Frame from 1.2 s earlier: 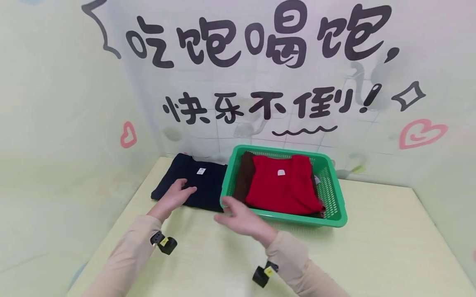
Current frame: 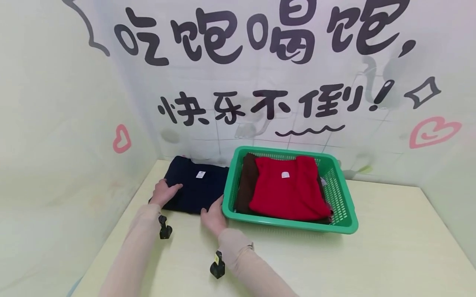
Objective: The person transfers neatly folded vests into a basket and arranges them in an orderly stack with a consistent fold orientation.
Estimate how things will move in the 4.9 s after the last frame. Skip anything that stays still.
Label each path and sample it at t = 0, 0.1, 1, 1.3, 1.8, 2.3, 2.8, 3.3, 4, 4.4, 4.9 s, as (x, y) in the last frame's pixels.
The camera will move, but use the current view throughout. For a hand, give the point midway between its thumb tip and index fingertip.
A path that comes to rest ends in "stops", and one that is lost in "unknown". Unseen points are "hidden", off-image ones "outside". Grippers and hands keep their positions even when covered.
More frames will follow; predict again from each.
folded navy vest: (196, 186) (195, 187) (191, 193) (187, 198) (178, 197) (169, 187) (183, 177) (218, 175) (264, 178) (277, 180) (280, 183)
left hand: (165, 182) (164, 182) (158, 185) (153, 186) (140, 181) (128, 172) (139, 163) (172, 162) (221, 166) (237, 167) (243, 173)

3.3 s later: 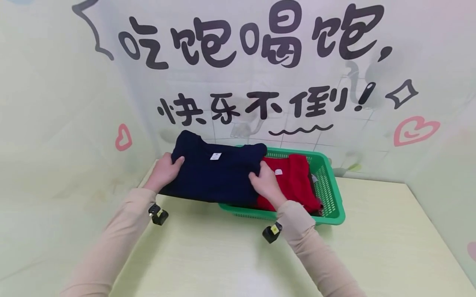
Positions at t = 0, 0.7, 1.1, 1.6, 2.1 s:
folded navy vest: (214, 172) (258, 174) (271, 176) (274, 179) (274, 181)
left hand: (171, 159) (217, 163) (232, 164) (238, 170) (238, 170)
right hand: (250, 165) (293, 166) (305, 168) (307, 173) (305, 175)

